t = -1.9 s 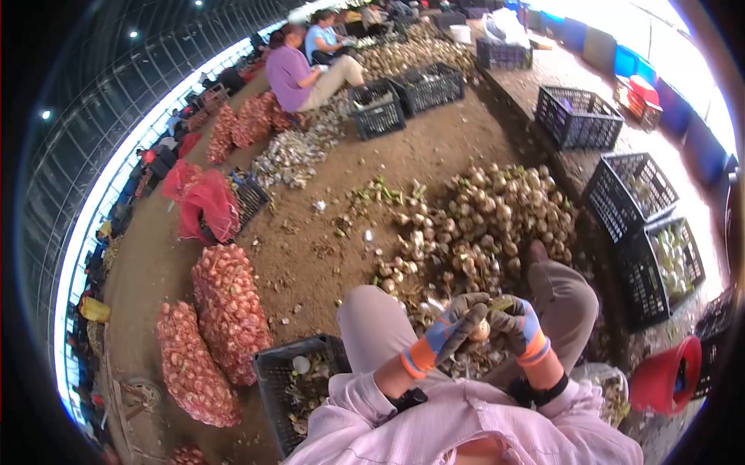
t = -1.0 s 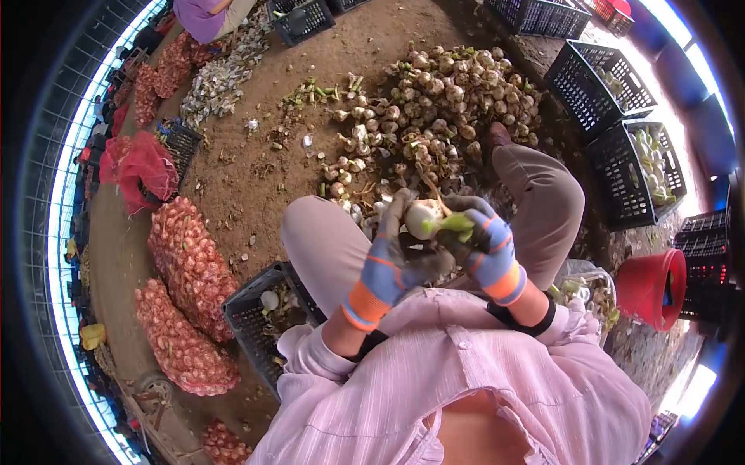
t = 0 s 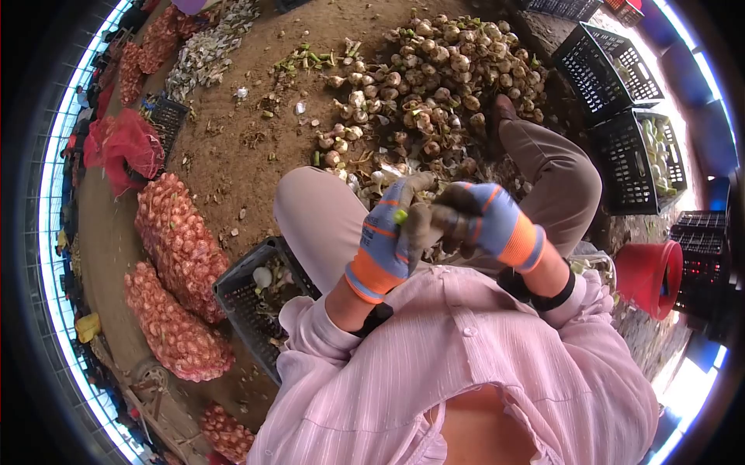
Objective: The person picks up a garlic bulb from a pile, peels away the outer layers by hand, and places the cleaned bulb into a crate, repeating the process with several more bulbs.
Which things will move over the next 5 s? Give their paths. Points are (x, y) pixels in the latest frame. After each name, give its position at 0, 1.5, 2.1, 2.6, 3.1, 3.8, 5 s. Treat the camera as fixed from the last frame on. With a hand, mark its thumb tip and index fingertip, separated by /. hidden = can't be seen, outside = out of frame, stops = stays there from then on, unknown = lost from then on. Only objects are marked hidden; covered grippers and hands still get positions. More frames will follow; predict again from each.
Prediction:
garlic bulb: hidden (390, 187) (414, 195) (407, 195) (391, 206) (612, 31) hidden
left hand: (422, 208)/(424, 182) (351, 159)/(397, 152) (396, 170)/(420, 165) (392, 170)/(419, 162) (368, 177)/(402, 152) (460, 163)/(456, 141) (417, 163)/(390, 105)
right hand: (440, 215)/(440, 213) (447, 197)/(464, 172) (428, 189)/(415, 188) (436, 206)/(434, 174) (468, 175)/(470, 190) (543, 64)/(537, 58) (416, 106)/(414, 120)

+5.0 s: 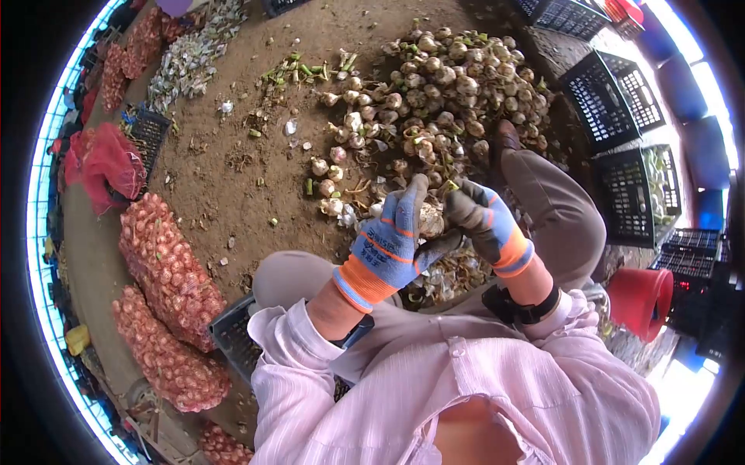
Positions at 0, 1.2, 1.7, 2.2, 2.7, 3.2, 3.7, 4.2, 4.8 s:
garlic bulb: (430, 220) (474, 307) (474, 305) (452, 295) (455, 330) (454, 325) (466, 317) (460, 330) (452, 322)
left hand: (444, 244)/(419, 180) (455, 302)/(479, 282) (489, 336)/(484, 276) (443, 282)/(460, 262) (459, 334)/(456, 287) (455, 327)/(455, 289) (459, 316)/(461, 285) (454, 333)/(474, 306) (436, 314)/(459, 281)
right hand: (452, 188)/(445, 199) (504, 303)/(493, 276) (511, 309)/(505, 297) (501, 302)/(490, 292) (479, 320)/(468, 315) (485, 316)/(470, 313) (479, 323)/(467, 319) (480, 303)/(482, 298) (483, 325)/(477, 317)

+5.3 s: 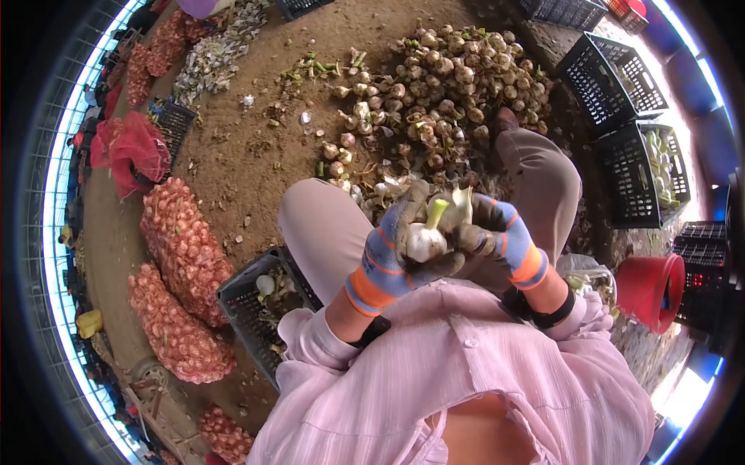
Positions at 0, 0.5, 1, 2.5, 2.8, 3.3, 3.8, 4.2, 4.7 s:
garlic bulb: (424, 242) (423, 229) (433, 237) (406, 244) (430, 259) (435, 239) (427, 250) (441, 247) (445, 252)
left hand: (455, 263)/(422, 188) (437, 240)/(421, 194) (431, 239)/(442, 217) (387, 220)/(429, 214) (415, 241)/(430, 203) (431, 243)/(433, 212) (414, 230)/(428, 210) (435, 235)/(444, 210) (435, 235)/(446, 210)
right hand: (458, 240)/(442, 216) (454, 228)/(443, 219) (474, 249)/(458, 230) (511, 188)/(487, 178) (465, 247)/(451, 208) (448, 246)/(439, 232) (462, 230)/(467, 223) (455, 242)/(445, 247) (458, 244)/(447, 251)

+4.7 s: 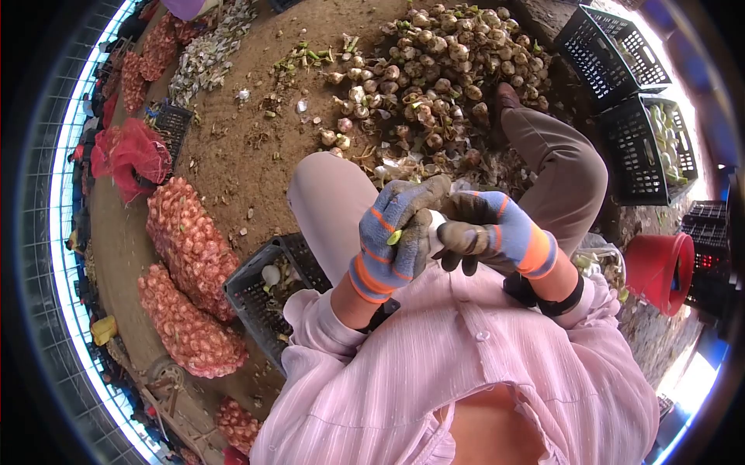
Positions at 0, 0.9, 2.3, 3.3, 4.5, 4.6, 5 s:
garlic bulb: (434, 231) (417, 216) (479, 160) hidden hidden hidden hidden
garlic bulb: hidden hidden hidden hidden (356, 102) (336, 105) (368, 177)
left hand: (422, 214)/(433, 187) (418, 197)/(428, 164) (467, 145)/(474, 147) (430, 198)/(429, 173) (320, 134)/(310, 117) (323, 130)/(299, 110) (390, 191)/(360, 140)
right hand: (447, 223)/(437, 230) (451, 220)/(453, 202) (482, 161)/(478, 148) (416, 170)/(384, 185) (364, 96)/(364, 93) (345, 92)/(345, 95) (369, 146)/(364, 141)

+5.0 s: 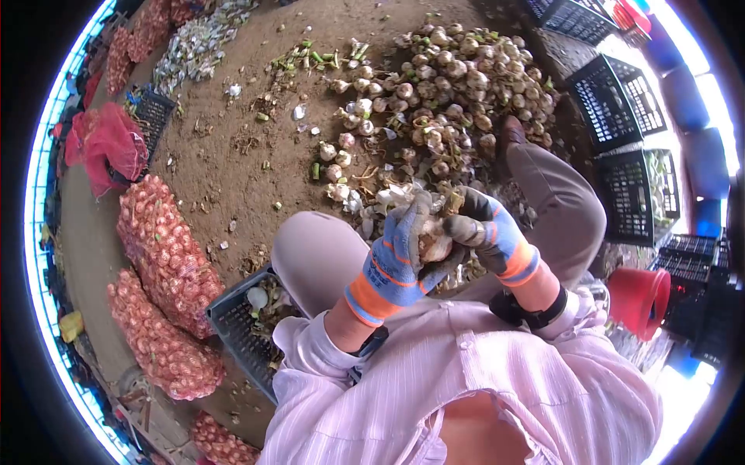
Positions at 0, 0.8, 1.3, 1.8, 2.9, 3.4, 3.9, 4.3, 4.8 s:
garlic bulb: (433, 241) (500, 312) (499, 308) (482, 335) (476, 297) (469, 256) hidden hidden hidden
garlic bulb: (338, 192) (338, 192) (338, 192) (338, 192) (338, 192) (338, 192) (338, 192) (338, 192) (348, 154)
left hand: (445, 252)/(431, 200) (482, 325)/(493, 286) (530, 346)/(506, 280) (472, 348)/(497, 270) (470, 291)/(473, 258) (454, 242)/(461, 200) (473, 188)/(477, 175) (451, 169)/(450, 144) (406, 137)/(384, 107)
right hand: (453, 216)/(433, 200) (537, 308)/(531, 283) (506, 337)/(519, 324) (530, 297)/(512, 262) (518, 291)/(510, 282) (493, 296)/(522, 227) (619, 107)/(613, 101) (370, 181)/(369, 172) (354, 137)/(354, 142)

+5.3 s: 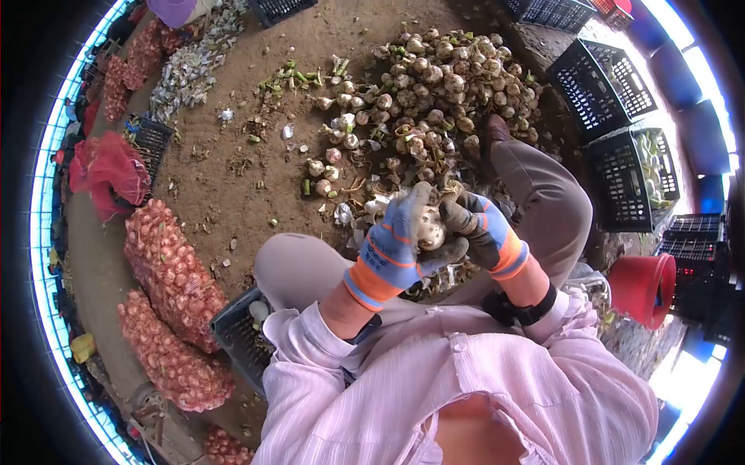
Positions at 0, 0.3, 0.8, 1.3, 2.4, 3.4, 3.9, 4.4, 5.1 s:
garlic bulb: (428, 228) (451, 254) (475, 284) (448, 273) (451, 297) (416, 284) (466, 228) hidden hidden
left hand: (453, 250)/(426, 188) (459, 258)/(459, 222) (504, 309)/(488, 253) (434, 257)/(468, 248) (470, 319)/(453, 249) (385, 261)/(430, 238) (443, 218)/(464, 203) (424, 166)/(414, 167) (341, 155)/(344, 157)
right hand: (448, 201)/(430, 205) (481, 251)/(471, 241) (514, 296)/(509, 280) (524, 273)/(509, 261) (479, 316)/(486, 299) (486, 236)/(485, 223) (470, 240)/(462, 216) (526, 104)/(512, 104) (434, 166)/(428, 158)

